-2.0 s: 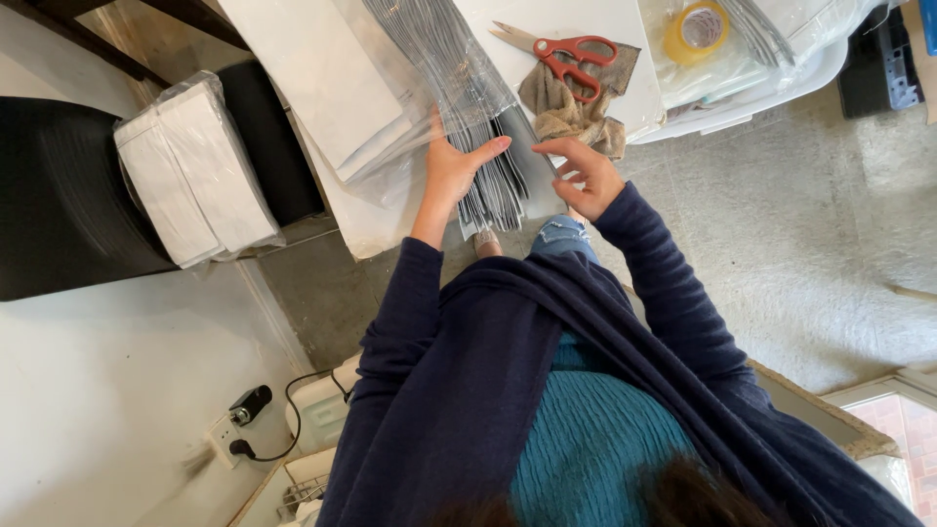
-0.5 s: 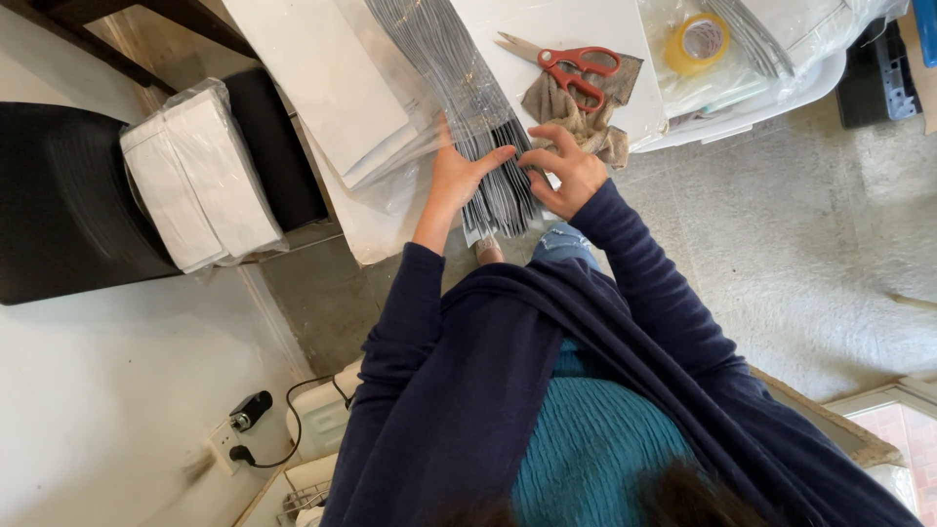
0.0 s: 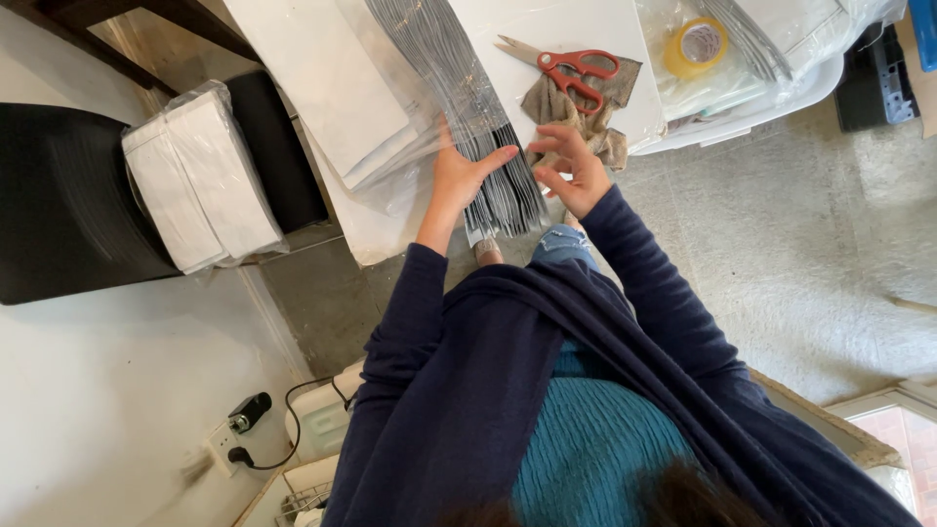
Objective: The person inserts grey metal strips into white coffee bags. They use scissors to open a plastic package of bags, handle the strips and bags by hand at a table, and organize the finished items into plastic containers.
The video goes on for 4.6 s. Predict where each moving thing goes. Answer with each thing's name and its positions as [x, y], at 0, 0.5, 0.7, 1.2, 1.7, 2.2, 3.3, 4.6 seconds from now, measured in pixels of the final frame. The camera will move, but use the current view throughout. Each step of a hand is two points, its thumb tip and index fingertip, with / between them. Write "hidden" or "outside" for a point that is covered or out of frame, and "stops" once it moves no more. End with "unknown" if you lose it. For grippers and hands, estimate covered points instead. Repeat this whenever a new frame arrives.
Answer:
left hand: [522, 145]/[442, 112] [520, 161]/[447, 106] [525, 161]/[451, 111] [514, 167]/[446, 115] [514, 168]/[445, 116] [510, 166]/[444, 116] [525, 160]/[447, 111] [515, 163]/[446, 113]
right hand: [538, 167]/[539, 129] [546, 219]/[543, 167] [554, 201]/[552, 159] [527, 201]/[538, 165] [568, 173]/[541, 164] [525, 206]/[536, 159] [538, 199]/[524, 152] [523, 194]/[525, 163]

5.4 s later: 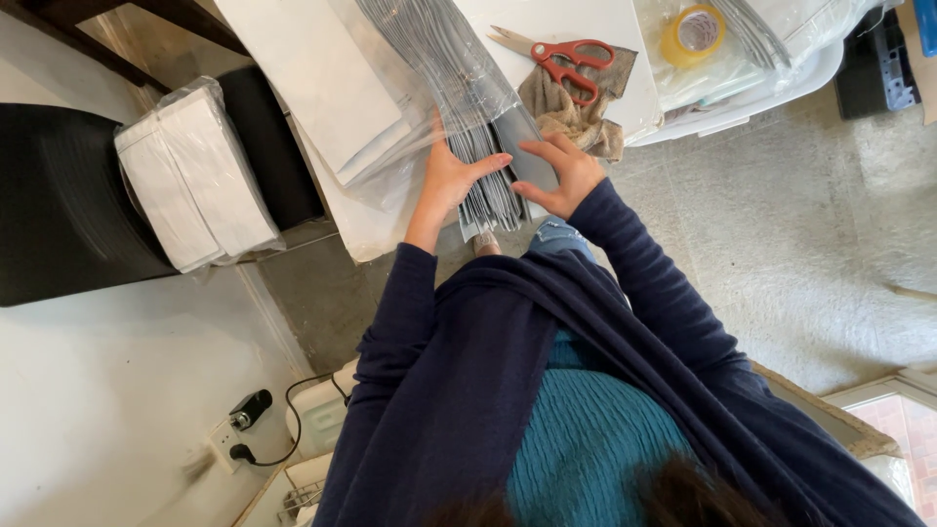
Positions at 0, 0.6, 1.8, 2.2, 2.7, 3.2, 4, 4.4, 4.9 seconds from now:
large stack of white coffee bags: [461, 100] [462, 99] [462, 99] [461, 97] [445, 89] [434, 88] [433, 86] [439, 87] [444, 101]
small batch of white coffee bags: hidden hidden hidden hidden [481, 86] [476, 76] [730, 198] outside outside
left hand: [514, 153]/[438, 102] [520, 152]/[438, 100] [518, 152]/[440, 101] [522, 148]/[439, 100] [504, 152]/[433, 103] [487, 159]/[437, 108] [482, 145]/[440, 111] [484, 148]/[449, 112] [491, 140]/[442, 139]
right hand: [517, 185]/[521, 148] [514, 189]/[516, 156] [518, 205]/[516, 170] [514, 212]/[516, 167] [505, 140]/[521, 126] [517, 133]/[533, 120] [771, 198]/[761, 186] [790, 4]/outside outside

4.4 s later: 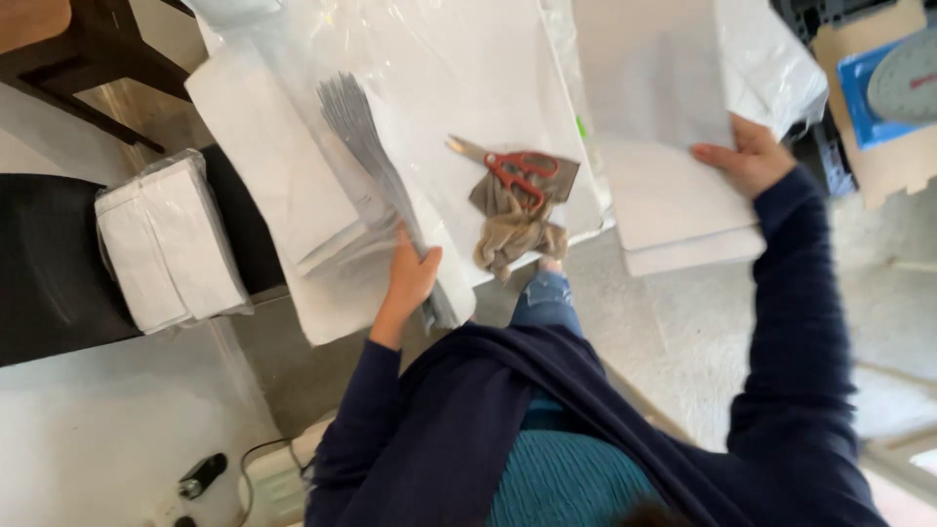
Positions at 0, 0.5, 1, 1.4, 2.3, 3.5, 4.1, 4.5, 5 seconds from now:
large stack of white coffee bags: [395, 193] [401, 204] [414, 195] [416, 193] [412, 196] [422, 205] stops
small batch of white coffee bags: [666, 124] outside [581, 26] [556, 87] [590, 131] stops
left hand: [435, 249]/[405, 214] [442, 243]/[399, 236] [451, 234]/[409, 229] [453, 229]/[411, 229] [464, 250]/[414, 209] [469, 261]/[414, 210] [462, 264]/[410, 217] stops
right hand: [696, 151]/[694, 125] outside [595, 45]/[602, 35] [585, 107]/[597, 88] [468, 315]/[458, 235] [496, 268]/[491, 245] [500, 271]/[475, 260] [471, 324]/[471, 271] [491, 295]/[480, 261]

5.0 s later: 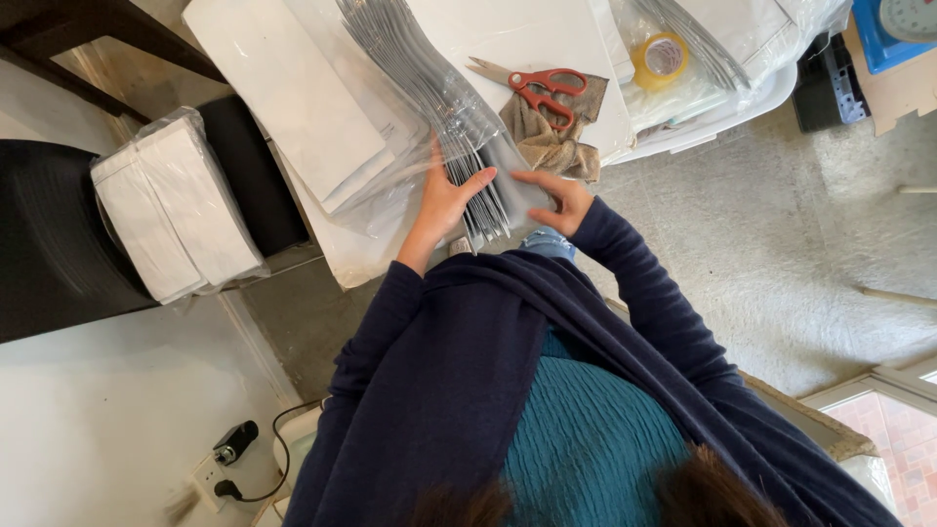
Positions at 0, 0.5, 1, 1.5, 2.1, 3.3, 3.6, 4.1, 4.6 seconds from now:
right hand: [525, 210]/[512, 174] [498, 218]/[501, 175] [506, 214]/[499, 187] [518, 193]/[501, 169] [501, 229]/[500, 183] [499, 234]/[495, 187] [497, 229]/[494, 184] [510, 212]/[498, 178] [495, 233]/[490, 190]

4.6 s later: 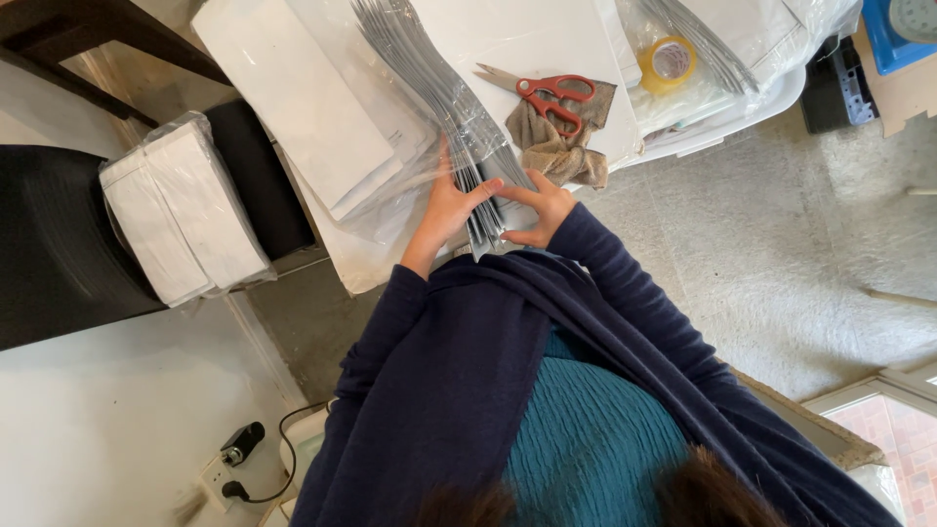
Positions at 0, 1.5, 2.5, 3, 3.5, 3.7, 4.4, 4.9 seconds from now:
large stack of white coffee bags: [455, 123] [439, 132] [423, 130] [410, 156] [399, 178] [422, 154] [404, 102] [385, 121]
small batch of white coffee bags: hidden [478, 158] outside outside outside stops
clear plastic package of bags: [331, 108] [331, 108] [331, 108] [331, 108] [331, 108] [331, 108] [327, 84] [311, 82]
left hand: [508, 176]/[446, 129] [469, 185]/[443, 144] [465, 184]/[426, 178] unknown
right hand: [503, 237]/[498, 195] [496, 199]/[513, 188] outside outside outside [660, 7]/outside [466, 179]/[464, 160] [449, 177]/[442, 148]

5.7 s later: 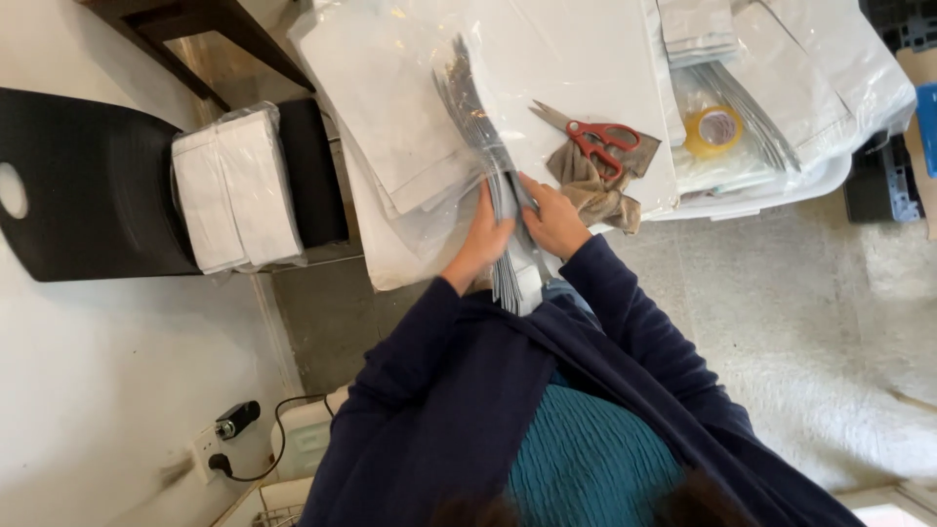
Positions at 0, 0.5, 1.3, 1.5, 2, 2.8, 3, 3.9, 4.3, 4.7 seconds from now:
large stack of white coffee bags: [492, 161] [520, 162] [510, 167] stops
left hand: [513, 217]/[487, 172] [561, 223]/[506, 168] [543, 233]/[499, 172] [535, 234]/[499, 179] [535, 234]/[501, 184] [535, 233]/[500, 179] stops
right hand: [525, 210]/[517, 173] [548, 250]/[544, 198] [548, 245]/[533, 218] [557, 232]/[565, 188] [564, 227]/[547, 207] [560, 241]/[542, 220] [547, 267]/[541, 215] [556, 245]/[538, 227] [559, 242]/[542, 213] [525, 284]/[533, 221]

